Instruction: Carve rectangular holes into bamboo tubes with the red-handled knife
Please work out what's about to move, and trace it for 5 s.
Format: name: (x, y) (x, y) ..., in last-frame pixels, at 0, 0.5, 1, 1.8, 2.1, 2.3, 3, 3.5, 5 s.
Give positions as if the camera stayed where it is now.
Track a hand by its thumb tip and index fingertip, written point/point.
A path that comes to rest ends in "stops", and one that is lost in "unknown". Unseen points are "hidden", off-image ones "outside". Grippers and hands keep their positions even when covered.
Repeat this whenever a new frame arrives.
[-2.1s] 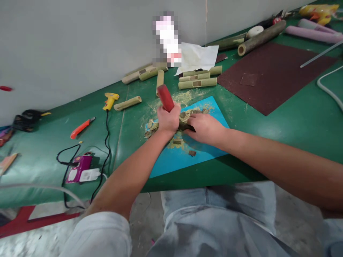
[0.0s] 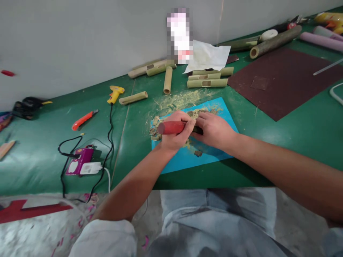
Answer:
red-handled carving knife: (175, 128) (176, 123) (178, 115) (187, 102) (188, 99) (181, 100) (178, 105) (178, 105) (129, 110)
dark green bamboo tube: (194, 128) (194, 129) (194, 127) (196, 126) (196, 126) (193, 124) (192, 125) (192, 125) (185, 122)
left hand: (194, 119)/(191, 127) (195, 116)/(191, 126) (195, 110)/(191, 121) (197, 104)/(194, 113) (197, 106)/(193, 113) (195, 102)/(191, 112) (195, 99)/(192, 115) (194, 100)/(192, 114) (145, 89)/(157, 106)
right hand: (191, 131)/(195, 130) (192, 131)/(194, 130) (196, 133)/(199, 131) (196, 129)/(197, 129) (196, 128)/(197, 127) (197, 129)/(198, 128) (195, 130)/(197, 128) (195, 130)/(196, 128) (197, 121)/(192, 117)

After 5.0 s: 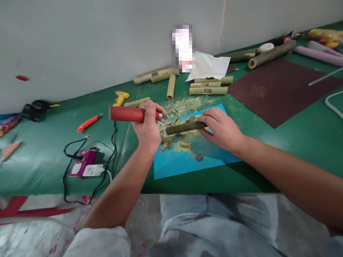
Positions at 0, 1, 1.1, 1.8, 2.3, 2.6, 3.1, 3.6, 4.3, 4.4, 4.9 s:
red-handled carving knife: (135, 115) (147, 129) (147, 129) (157, 135) (163, 143) (163, 141) (165, 136) (162, 134) (149, 124) (155, 128) (176, 152)
dark green bamboo tube: (186, 127) (185, 132) (185, 132) (189, 137) (195, 140) (194, 141) (195, 137) (193, 137) (195, 119) (194, 116) (194, 113)
left hand: (151, 97)/(161, 112) (154, 115)/(169, 125) (154, 115)/(169, 125) (179, 126)/(180, 127) (179, 138)/(185, 136) (179, 134)/(185, 133) (181, 128)/(186, 131) (178, 124)/(183, 129) (137, 112)/(161, 122) (145, 115)/(164, 123) (178, 159)/(174, 147)
right hand: (198, 126)/(193, 122) (197, 130)/(196, 125) (196, 131)/(196, 125) (198, 138)/(197, 133) (202, 140)/(203, 137) (204, 140)/(203, 137) (202, 139)/(202, 136) (201, 138)/(201, 137) (204, 123)/(206, 123) (204, 122)/(205, 122) (202, 118)/(202, 121)

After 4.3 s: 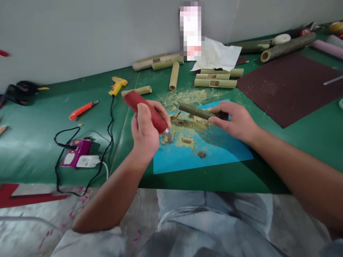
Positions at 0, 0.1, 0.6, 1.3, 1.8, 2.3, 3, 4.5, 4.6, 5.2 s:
red-handled carving knife: (151, 116) (158, 121) (178, 147) (182, 160) (165, 141) (157, 135) (158, 141) (169, 144) (175, 148) (179, 146)
left hand: (138, 101)/(164, 115) (147, 105)/(167, 115) (180, 155)/(177, 143) (184, 160)/(183, 157) (164, 138)/(164, 137) (156, 132)/(155, 133) (159, 135)/(157, 137) (169, 139)/(169, 139) (176, 145)/(174, 144) (180, 143)/(179, 142)
right hand: (209, 119)/(210, 118) (209, 117)/(210, 118) (207, 113)/(207, 116) (204, 117)/(206, 118) (204, 116)/(206, 118) (203, 121)/(206, 122) stops

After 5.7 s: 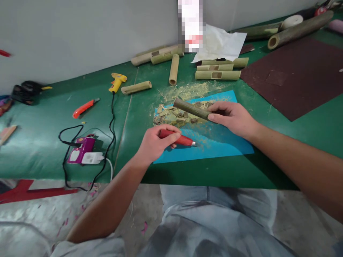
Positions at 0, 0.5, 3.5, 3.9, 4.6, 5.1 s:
red-handled carving knife: (179, 139) (128, 101) (170, 133) (170, 126) (170, 131) (172, 128)
dark green bamboo tube: (195, 110) (193, 128) (196, 136) stops
left hand: (179, 134)/(177, 135) (115, 90)/(120, 95) (176, 143)/(153, 132) (173, 133)/(157, 116) (169, 132)/(158, 119) (186, 131)/(173, 110)
right hand: (206, 117)/(205, 117) (205, 132)/(203, 128) (206, 132)/(203, 130) (206, 129)/(203, 129) (206, 128)/(203, 130) (204, 124)/(201, 127)

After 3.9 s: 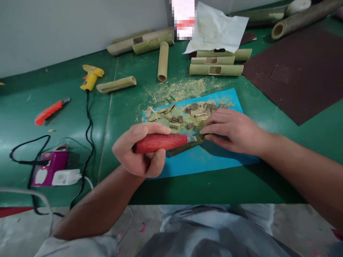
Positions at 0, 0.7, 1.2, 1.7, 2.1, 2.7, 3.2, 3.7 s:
red-handled carving knife: (163, 143) (163, 142) (166, 142) (167, 140) (167, 141) (169, 149) (170, 150) hidden
left hand: (167, 150)/(144, 133) (162, 145)/(147, 126) (183, 145)/(166, 120) (173, 147)/(167, 132) (171, 147)/(165, 133) (182, 154)/(170, 143) (192, 148)/(195, 138) unknown
right hand: (206, 137)/(202, 136) (206, 136)/(202, 137) (203, 131)/(199, 132) (205, 129)/(199, 131) (203, 139)/(201, 135) (202, 139)/(201, 135) (203, 138)/(203, 135) (204, 144)/(205, 140)

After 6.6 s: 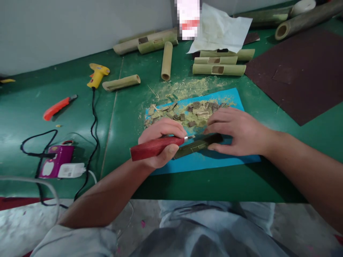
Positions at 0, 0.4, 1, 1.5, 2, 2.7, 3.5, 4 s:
red-handled carving knife: (159, 146) (159, 148) (164, 149) (167, 147) (167, 145) (180, 117) (177, 110) (179, 102)
dark green bamboo tube: (196, 144) (196, 144) (197, 135) (198, 136) (201, 138) (196, 131) stops
left hand: (180, 151)/(184, 139) (185, 152)/(186, 141) (193, 150)/(192, 141) (197, 148)/(194, 141) (200, 140)/(193, 139) (208, 111)/(194, 120) (203, 103)/(190, 118) (206, 99)/(190, 117)
right hand: (207, 145)/(205, 137) (207, 145)/(205, 138) (204, 134)/(200, 133) (205, 138)/(200, 134) (203, 141)/(204, 140) (197, 136)/(200, 135) stops

